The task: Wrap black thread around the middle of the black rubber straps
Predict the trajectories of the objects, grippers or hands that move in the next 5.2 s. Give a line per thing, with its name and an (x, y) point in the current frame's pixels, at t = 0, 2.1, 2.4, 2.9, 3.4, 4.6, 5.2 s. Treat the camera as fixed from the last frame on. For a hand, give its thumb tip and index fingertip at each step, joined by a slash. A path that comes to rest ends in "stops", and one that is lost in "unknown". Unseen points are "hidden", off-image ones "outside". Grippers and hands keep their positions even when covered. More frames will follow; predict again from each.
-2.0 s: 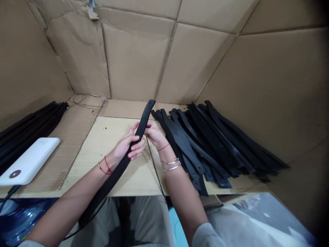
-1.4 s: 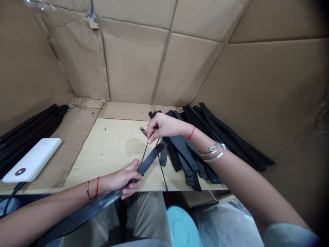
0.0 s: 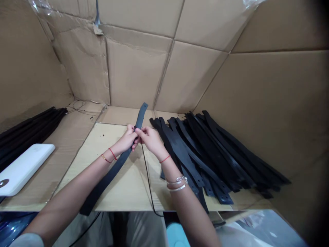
small thread snips: hidden (137, 142) (137, 140) (142, 137) (141, 135) (144, 138) (146, 138)
right hand: (135, 129)/(137, 133) (136, 140)/(132, 135) (137, 135)/(134, 135) (140, 129)/(141, 133) (141, 130)/(140, 131) (144, 128)/(144, 131) (142, 133)/(140, 134)

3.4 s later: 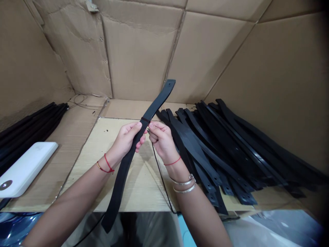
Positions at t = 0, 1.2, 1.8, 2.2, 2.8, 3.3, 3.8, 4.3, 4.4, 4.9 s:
black rubber strap: (132, 145) (131, 147) (136, 148) (141, 145) (138, 148) (135, 147) (136, 148) (136, 148) (136, 149) (140, 152)
small thread snips: (149, 130) (153, 134) (154, 135) (155, 135) (154, 139) (154, 139) (155, 139) (151, 137) (152, 137) (157, 136)
left hand: (143, 122)/(145, 131) (141, 122)/(145, 131) (146, 134)/(142, 142) (144, 121)/(155, 137) (151, 130)/(149, 136) (151, 132)/(146, 139) (150, 132)/(149, 136) (148, 134)/(147, 129) (149, 136)/(149, 130) (155, 132)/(153, 130)
right hand: (148, 125)/(147, 126) (152, 123)/(152, 126) (151, 129)/(147, 130) (153, 123)/(150, 126) (149, 126)/(148, 125) (150, 126)/(148, 125) (151, 126)/(149, 126) (148, 126)/(145, 123) (148, 128)/(142, 122) (154, 124)/(155, 132)

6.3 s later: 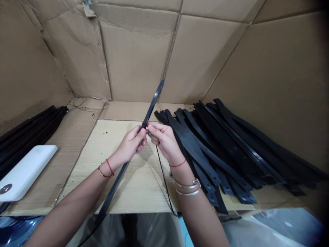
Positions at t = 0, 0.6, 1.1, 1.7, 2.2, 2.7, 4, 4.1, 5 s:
black rubber strap: (134, 150) (137, 149) (138, 150) (137, 150) (135, 151) (140, 136) (139, 149) (137, 151) (136, 148)
small thread snips: (151, 134) (153, 139) (153, 140) (152, 139) (153, 138) (154, 137) (155, 139) (156, 139) (152, 137)
left hand: (147, 129)/(147, 134) (143, 126)/(149, 134) (143, 127)/(149, 139) (145, 129)/(149, 139) (139, 127)/(150, 144) (153, 135)/(146, 131) (145, 129)/(154, 139) (146, 128)/(155, 139) (149, 132)/(149, 140)
right hand: (148, 126)/(143, 127) (149, 125)/(146, 125) (149, 126)/(147, 124) (148, 127)/(146, 124) (148, 131)/(142, 132) (153, 124)/(151, 126) (156, 125)/(146, 122) (155, 125)/(147, 122) (151, 124)/(150, 131)

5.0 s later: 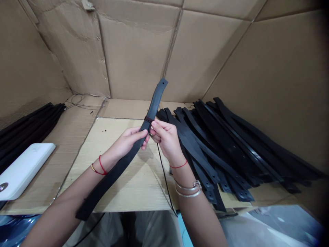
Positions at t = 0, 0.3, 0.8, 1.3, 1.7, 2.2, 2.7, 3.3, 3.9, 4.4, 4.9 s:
black rubber strap: (136, 147) (137, 147) (134, 148) (135, 146) (134, 147) (134, 150) (132, 154) (136, 150) (136, 148) (134, 147) (140, 147)
left hand: (150, 130)/(149, 139) (151, 131)/(152, 130) (149, 130)/(148, 132) (144, 126)/(144, 122) (142, 123)/(144, 135) (136, 120)/(150, 138) (151, 132)/(146, 135) (145, 125)/(146, 134) (143, 123)/(145, 133) (141, 124)/(144, 137) (151, 129)/(152, 136)
right hand: (152, 122)/(151, 129) (151, 123)/(148, 131) (148, 124)/(146, 131) (149, 123)/(141, 121) (147, 126)/(146, 131) (147, 129)/(138, 122) (147, 126)/(143, 128) (147, 125)/(145, 128) (150, 123)/(148, 119) (149, 125)/(145, 120) (150, 123)/(147, 128)

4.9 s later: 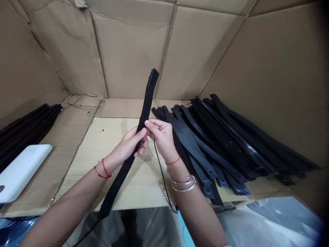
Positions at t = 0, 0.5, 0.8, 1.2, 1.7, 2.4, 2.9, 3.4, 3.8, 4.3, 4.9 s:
black rubber strap: (137, 145) (135, 140) (137, 142) (134, 150) (131, 150) (135, 142) (131, 142) (133, 139) (136, 145) (136, 141) (132, 144)
small thread snips: (151, 134) (150, 133) (150, 132) (149, 131) (149, 131) (154, 132) (144, 131) (148, 134) (151, 136) (148, 130) hidden
left hand: (147, 127)/(149, 134) (139, 124)/(147, 134) (138, 126)/(146, 142) (149, 129)/(147, 136) (139, 122)/(148, 134) (137, 120)/(153, 135) (134, 118)/(139, 134) (134, 117)/(137, 141) (147, 126)/(145, 140) (146, 128)/(144, 139) (147, 129)/(144, 131)
right hand: (146, 121)/(144, 126) (147, 122)/(142, 120) (147, 125)/(138, 122) (146, 121)/(143, 125) (146, 121)/(143, 118) (151, 120)/(148, 119) (144, 122)/(143, 121) (143, 124)/(143, 125) (145, 123)/(147, 128) (147, 122)/(149, 127) (147, 122)/(141, 124)

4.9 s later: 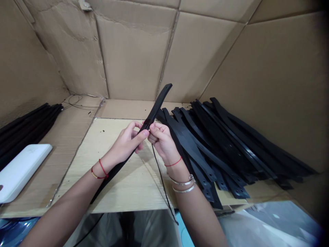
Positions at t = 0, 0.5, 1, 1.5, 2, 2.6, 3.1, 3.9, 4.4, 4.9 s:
black rubber strap: (134, 145) (133, 138) (134, 147) (134, 141) (137, 143) (138, 143) (132, 148) (134, 148) (134, 146) (137, 147)
left hand: (148, 131)/(145, 132) (147, 132)/(142, 129) (145, 126)/(145, 129) (140, 122)/(139, 135) (143, 125)/(149, 141) (148, 130)/(148, 130) (148, 129)/(142, 135) (148, 133)/(147, 141) (147, 130)/(147, 133) (143, 127)/(152, 138)
right hand: (149, 124)/(143, 125) (149, 123)/(146, 126) (151, 123)/(152, 131) (150, 121)/(146, 121) (150, 123)/(147, 124) (149, 123)/(147, 123) (145, 124)/(144, 125) (150, 129)/(140, 126) (149, 122)/(152, 128) (155, 122)/(146, 122)

